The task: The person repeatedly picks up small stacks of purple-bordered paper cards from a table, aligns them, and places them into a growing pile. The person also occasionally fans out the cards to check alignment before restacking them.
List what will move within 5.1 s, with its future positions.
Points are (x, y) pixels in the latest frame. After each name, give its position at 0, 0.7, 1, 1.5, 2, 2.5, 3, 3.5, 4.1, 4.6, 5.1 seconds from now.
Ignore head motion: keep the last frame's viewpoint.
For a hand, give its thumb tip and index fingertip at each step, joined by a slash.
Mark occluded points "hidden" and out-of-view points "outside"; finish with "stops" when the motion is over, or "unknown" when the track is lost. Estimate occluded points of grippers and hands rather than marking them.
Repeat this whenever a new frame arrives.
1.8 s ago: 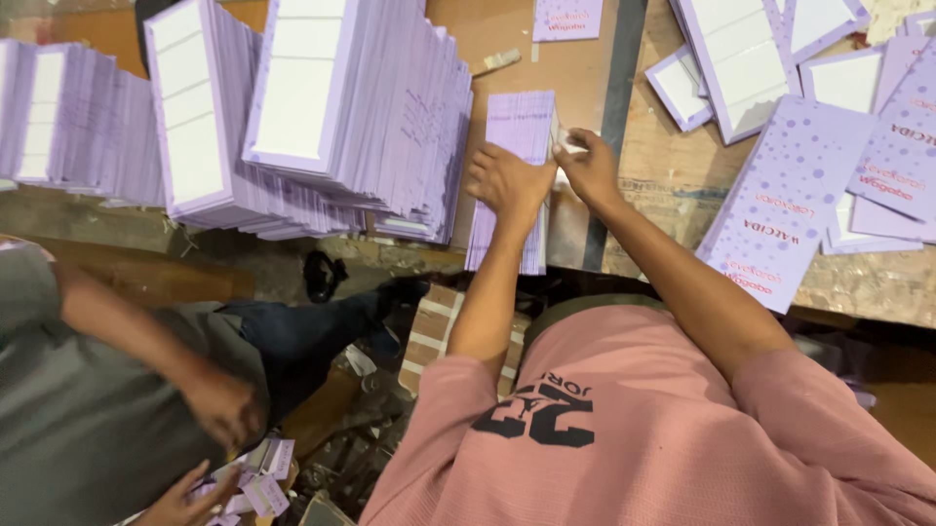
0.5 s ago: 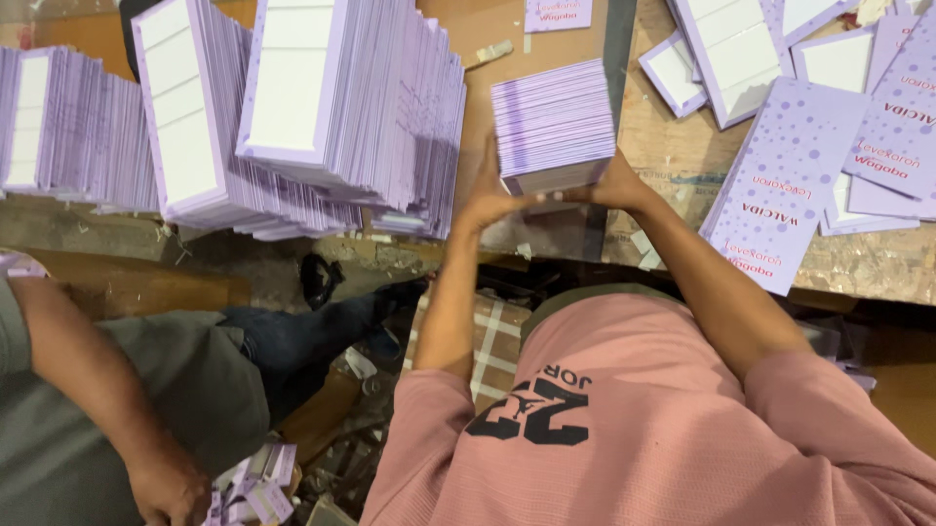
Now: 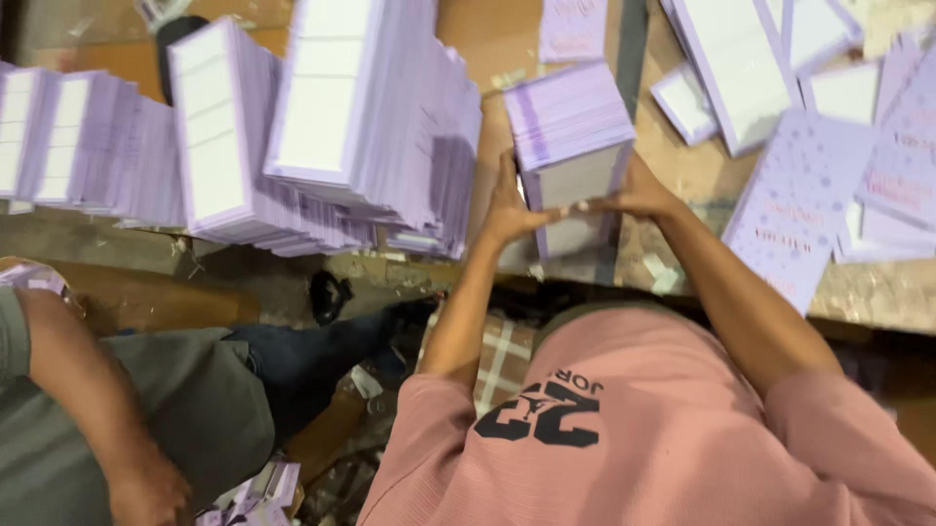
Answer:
thick stack of purple cards: (570, 158) (546, 204) (533, 229) (554, 183) (546, 163) (540, 158) (532, 191) (522, 194) (508, 194) (502, 185) (509, 174)
left hand: (566, 210)/(523, 145) (522, 179)/(534, 187) (517, 168)/(545, 189) (528, 188)/(533, 181) (536, 227)/(513, 160) (536, 229)/(504, 161) (520, 199)/(496, 157) (513, 179)/(524, 188) (483, 258)/(474, 262) (468, 235)/(486, 243) (502, 261)/(477, 277)
right hand: (578, 207)/(588, 129) (549, 181)/(545, 192) (566, 180)/(544, 211) (571, 190)/(580, 167) (563, 225)/(586, 128) (564, 227)/(581, 129) (544, 210)/(563, 154) (532, 191)/(535, 197) (522, 201)/(549, 204) (501, 192)/(516, 199) (584, 207)/(600, 177)

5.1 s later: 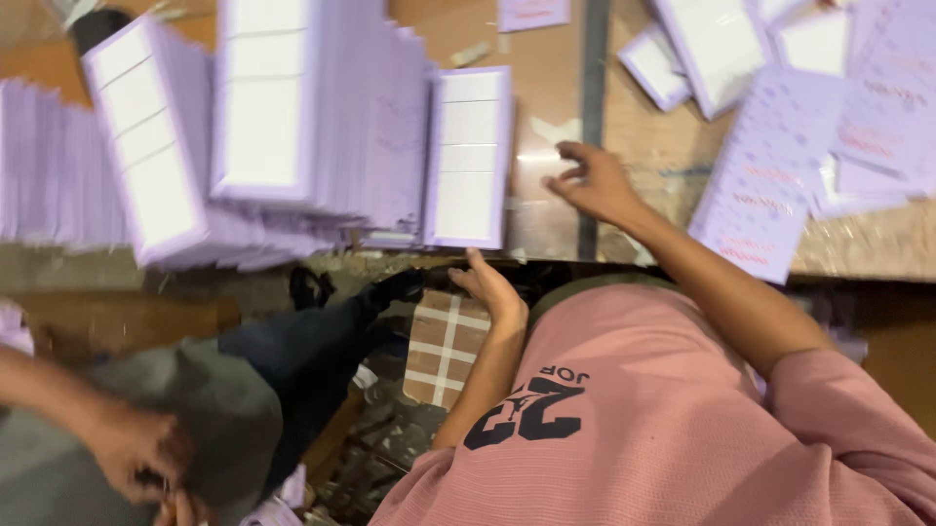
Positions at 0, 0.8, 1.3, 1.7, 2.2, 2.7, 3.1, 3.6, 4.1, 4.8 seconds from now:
thick stack of purple cards: (468, 158) (467, 124) (456, 134) (435, 155) (451, 151) (444, 156) (451, 149) (465, 154) (460, 150) (476, 165)
left hand: (474, 249)/(453, 267) (480, 163)/(445, 161) (437, 158)/(411, 162) (427, 220)/(386, 221) (422, 215)/(439, 216) (417, 221)/(432, 224) (426, 140)/(388, 136) (440, 121)/(431, 128) (435, 116)/(422, 124) (735, 209)/(720, 188)
right hand: (550, 182)/(562, 148) (531, 191)/(541, 159) (465, 194)/(494, 168) (455, 146)/(473, 92) (433, 101)/(454, 75) (437, 95)/(448, 77) (471, 105)/(480, 89) (472, 132)/(496, 100) (467, 133)/(498, 101) (820, 197)/(879, 189)

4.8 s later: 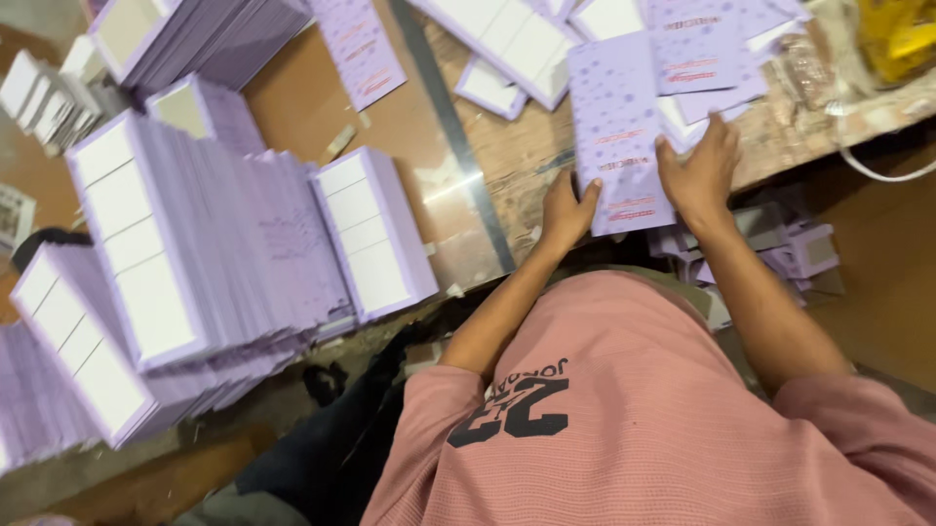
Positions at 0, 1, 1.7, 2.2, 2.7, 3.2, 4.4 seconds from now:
thin stack of purple cards: (620, 134) (617, 131) (590, 165) stops
left hand: (597, 180)/(580, 165) (610, 196)/(579, 176) (576, 177)/(579, 177) (577, 180)/(568, 153) (580, 175)/(555, 145) (576, 182)/(563, 154) (570, 176)/(555, 146)
right hand: (661, 141)/(707, 113) (635, 145)/(620, 150) (585, 160)/(604, 115) (580, 169)/(612, 120) (579, 167)/(615, 125) (580, 169)/(614, 122) (576, 169)/(619, 118)

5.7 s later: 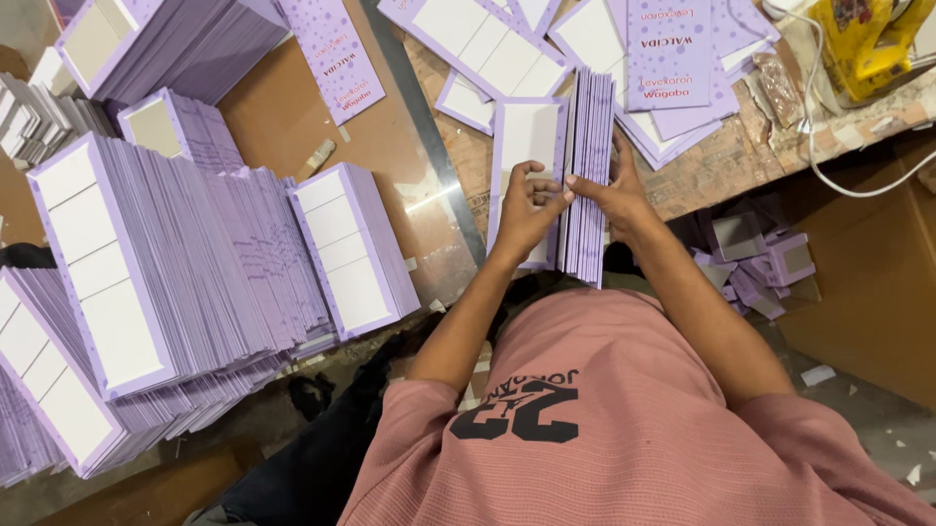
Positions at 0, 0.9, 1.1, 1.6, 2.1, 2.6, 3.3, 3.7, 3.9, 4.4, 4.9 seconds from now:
purple-bordered white card: (524, 178) (503, 187) (503, 187) (503, 187) (503, 187) (503, 187) (503, 187) (503, 187) (503, 187) hidden hidden
purple-bordered card with grey strip: hidden (467, 218) (427, 194) (438, 238) (456, 194) (460, 218) (460, 218) (460, 218) (460, 218) (460, 218) hidden
purple-bordered card with grey strip: hidden hidden hidden hidden hidden hidden hidden hidden hidden (514, 175) (469, 208)
left hand: (570, 196)/(544, 168) (517, 236)/(505, 198) (470, 234)/(467, 200) (417, 220)/(419, 189) (443, 165)/(444, 172) (551, 197)/(535, 172) (561, 204)/(547, 187) (563, 202)/(544, 189) (566, 200)/(543, 181) (495, 197)/(482, 172) (442, 222)/(423, 195)

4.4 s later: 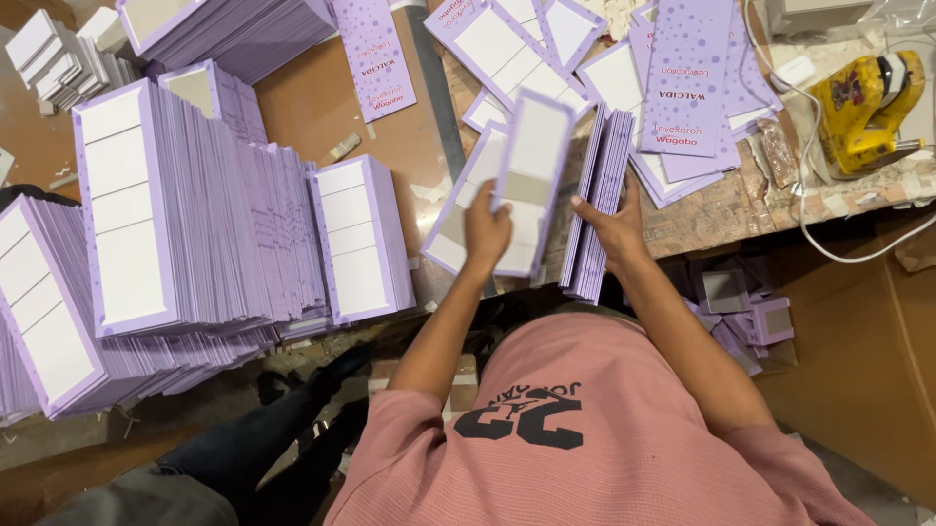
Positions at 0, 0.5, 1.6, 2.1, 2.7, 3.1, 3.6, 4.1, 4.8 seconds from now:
thin stack of purple cards: (598, 203) (599, 205) (598, 208) (602, 200) (602, 204) (608, 185) (604, 198) stops
purple-bordered card with grey strip: (529, 183) (481, 210) (473, 211) (473, 211) (473, 211) (473, 211) hidden hidden hidden
purple-bordered card with grey strip: hidden hidden (580, 199) (572, 194) (565, 156) (547, 195) (487, 207) (493, 207) (486, 201)
left hand: (506, 205)/(497, 179) (451, 222)/(438, 194) (577, 213)/(559, 192) (554, 257)/(545, 234) (560, 130)/(554, 121) (530, 244)/(543, 224) (460, 246)/(474, 228) (446, 240)/(474, 233) (585, 230)/(581, 216)

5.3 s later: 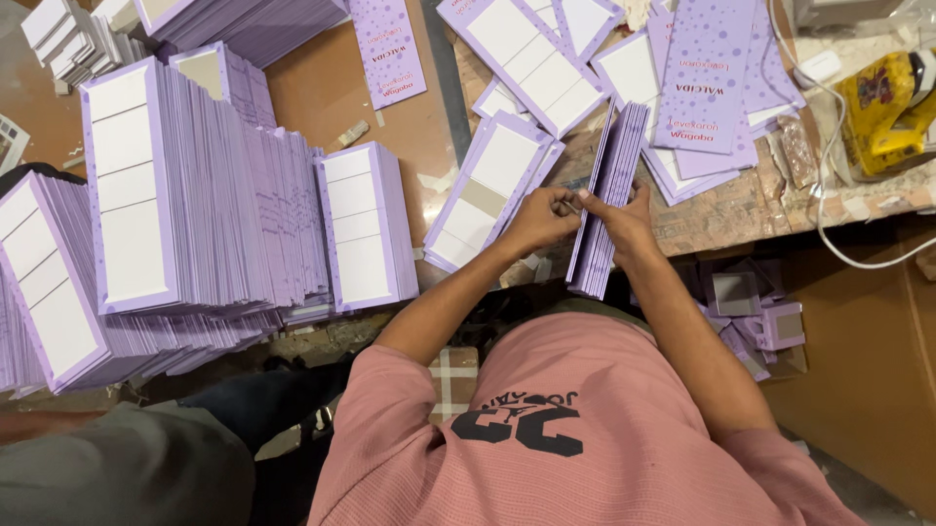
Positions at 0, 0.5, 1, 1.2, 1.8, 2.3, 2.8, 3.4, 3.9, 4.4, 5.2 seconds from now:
purple-bordered card with grey strip: hidden hidden hidden hidden (562, 195) (481, 202) (490, 196) (486, 194) (486, 194) (486, 194) hidden
purple-bordered white card: hidden hidden hidden hidden hidden hidden hidden (586, 189) (586, 189) (568, 189) (492, 179)
left hand: (576, 219)/(578, 211) (579, 221)/(579, 214) (584, 211)/(579, 214) (585, 214)/(580, 216) (551, 214)/(537, 194) (453, 198)/(445, 182) (516, 195)/(504, 173) (577, 220)/(577, 195) (574, 221)/(572, 192) (557, 215)/(546, 187) (495, 237)/(498, 196)

